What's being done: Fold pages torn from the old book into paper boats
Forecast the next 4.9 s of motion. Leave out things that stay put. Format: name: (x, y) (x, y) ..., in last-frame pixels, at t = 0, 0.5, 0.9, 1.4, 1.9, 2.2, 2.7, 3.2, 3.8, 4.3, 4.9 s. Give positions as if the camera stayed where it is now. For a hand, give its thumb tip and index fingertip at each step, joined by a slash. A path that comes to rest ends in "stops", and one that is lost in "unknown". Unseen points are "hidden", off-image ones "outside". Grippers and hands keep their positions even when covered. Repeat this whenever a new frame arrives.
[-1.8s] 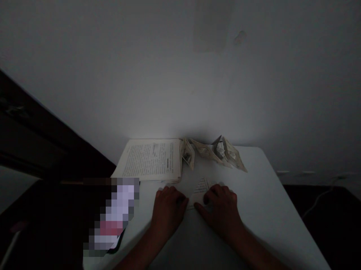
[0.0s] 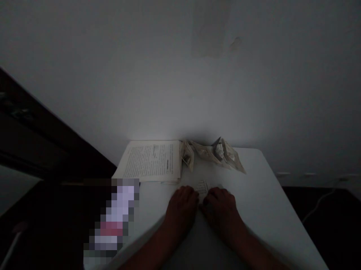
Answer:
partly folded printed book page: (202, 191) (205, 192) (205, 191) (205, 191) (207, 196) (207, 195) (206, 195) (206, 195) (201, 196) (203, 195) (208, 196)
left hand: (196, 198)/(199, 196) (195, 210)/(205, 198) (199, 206)/(205, 187) (203, 199)/(205, 179) (196, 209)/(197, 196) (198, 211)/(198, 197) (198, 208)/(198, 199) (198, 209)/(197, 197) (201, 209)/(184, 179) (204, 206)/(195, 181) (203, 206)/(198, 183)
right hand: (204, 206)/(206, 205) (215, 212)/(209, 203) (211, 200)/(204, 190) (208, 191)/(205, 179) (225, 209)/(221, 193) (222, 209)/(219, 195) (222, 208)/(219, 196) (221, 208)/(219, 195) (219, 209)/(219, 199) (219, 206)/(216, 202) (218, 198)/(214, 197)

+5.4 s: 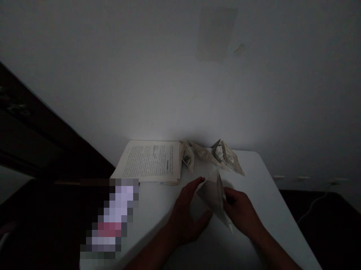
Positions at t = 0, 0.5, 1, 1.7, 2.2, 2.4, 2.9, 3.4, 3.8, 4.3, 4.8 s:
partly folded printed book page: (214, 197) (223, 201) (223, 201) (221, 220) (212, 208) (201, 192) (206, 191) (212, 209) (208, 204) (216, 204) (216, 210)
left hand: (207, 214)/(202, 182) (211, 208)/(210, 183) (209, 206)/(208, 184) (206, 210)/(211, 197) (197, 198)/(198, 189) (188, 188)/(188, 182) (197, 200)/(196, 187) (211, 204)/(208, 197) (208, 199)/(209, 198) (217, 192)/(217, 196) (216, 198)/(215, 201)
right hand: (216, 196)/(212, 198) (222, 195)/(214, 196) (225, 194)/(224, 181) (219, 227)/(205, 221) (220, 220)/(205, 208) (230, 211)/(228, 198) (222, 194)/(223, 181) (215, 197)/(215, 183) (215, 193)/(214, 181) (221, 184)/(224, 180) (217, 191)/(221, 187)

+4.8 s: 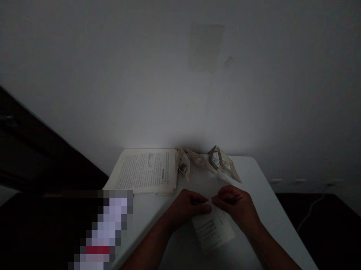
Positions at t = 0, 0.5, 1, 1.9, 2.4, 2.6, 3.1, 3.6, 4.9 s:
partly folded printed book page: (213, 224) (207, 224) (207, 222) (208, 214) (208, 215) (210, 213) (211, 212) (208, 200) (211, 191)
left hand: (213, 211)/(212, 213) (208, 205)/(205, 214) (207, 207)/(206, 210) (204, 206)/(204, 206) (203, 203)/(203, 205) (203, 203)/(202, 210) (202, 203)/(200, 214) (196, 197)/(196, 208) (203, 207)/(205, 203)
right hand: (213, 201)/(218, 197) (209, 208)/(208, 208) (211, 208)/(208, 207) (213, 204)/(211, 208) (216, 204)/(214, 213) (217, 203)/(215, 211) (219, 201)/(221, 212) (226, 201)/(221, 185) (222, 205)/(222, 204)

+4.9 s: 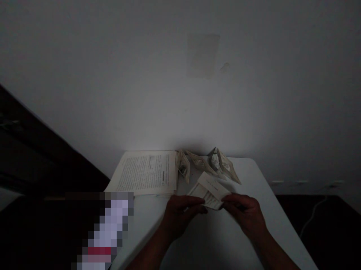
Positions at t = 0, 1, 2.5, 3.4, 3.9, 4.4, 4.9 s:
partly folded printed book page: (210, 192) (206, 190) (204, 192) (204, 191) (203, 187) (210, 202) (204, 206)
left hand: (202, 207)/(204, 203) (205, 206)/(210, 214) (211, 212)/(214, 214) (208, 211)/(211, 220) (195, 201)/(198, 200) (195, 204)/(195, 201) (190, 191)/(187, 188)
right hand: (221, 205)/(221, 205) (215, 206)/(214, 206) (211, 208)/(209, 205) (212, 210)/(209, 204) (215, 210)/(214, 195) (226, 195)/(227, 180) (215, 215)/(215, 182)

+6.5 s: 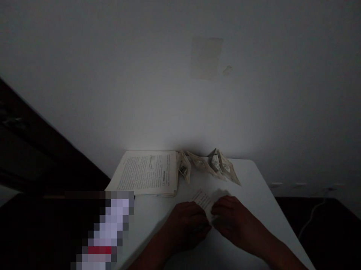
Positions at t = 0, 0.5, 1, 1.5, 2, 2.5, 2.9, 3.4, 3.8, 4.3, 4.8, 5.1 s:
partly folded printed book page: (205, 208) (205, 207) (206, 209) (207, 211) (207, 214) (207, 213) (208, 214) (208, 214) (208, 217) (203, 211) stops
left hand: (209, 227)/(208, 229) (192, 216)/(194, 214) (192, 209)/(193, 208) (194, 202)/(194, 203) (194, 203)/(194, 205) (194, 203)/(196, 198) (197, 207)/(204, 197) (197, 206)/(203, 197) (197, 206)/(203, 197) (206, 211)/(206, 205) stops
right hand: (219, 222)/(212, 215) (219, 217)/(213, 216) (220, 212)/(217, 211) (218, 204)/(219, 209) (218, 203)/(219, 208) (218, 202)/(220, 207) (218, 202)/(219, 207) (211, 197)/(206, 190) (208, 195)/(206, 196) (214, 197)/(215, 199) stops

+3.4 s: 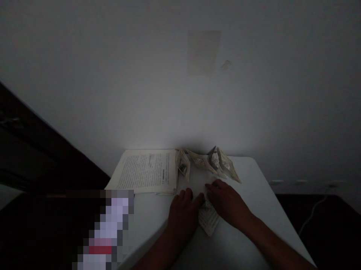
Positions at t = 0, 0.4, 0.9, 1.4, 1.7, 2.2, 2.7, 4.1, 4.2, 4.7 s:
partly folded printed book page: (208, 213) (208, 216) (202, 210) (199, 207) (200, 209) (199, 213) (200, 214) (199, 218) (198, 216) (200, 213)
left hand: (196, 205)/(203, 195) (196, 205)/(203, 196) (206, 210)/(206, 204) (204, 207)/(202, 201) (204, 208)/(203, 202) (202, 208)/(201, 204) (199, 202)/(202, 206) (189, 194)/(186, 205) (190, 192)/(186, 204) (200, 202)/(202, 202)
right hand: (211, 195)/(206, 189) (208, 194)/(206, 195) (214, 195)/(215, 198) (211, 199)/(211, 200) (213, 197)/(214, 199) (210, 201)/(209, 200) (211, 200)/(211, 204) (210, 203)/(210, 206) (211, 202)/(210, 205) (211, 200)/(211, 204)

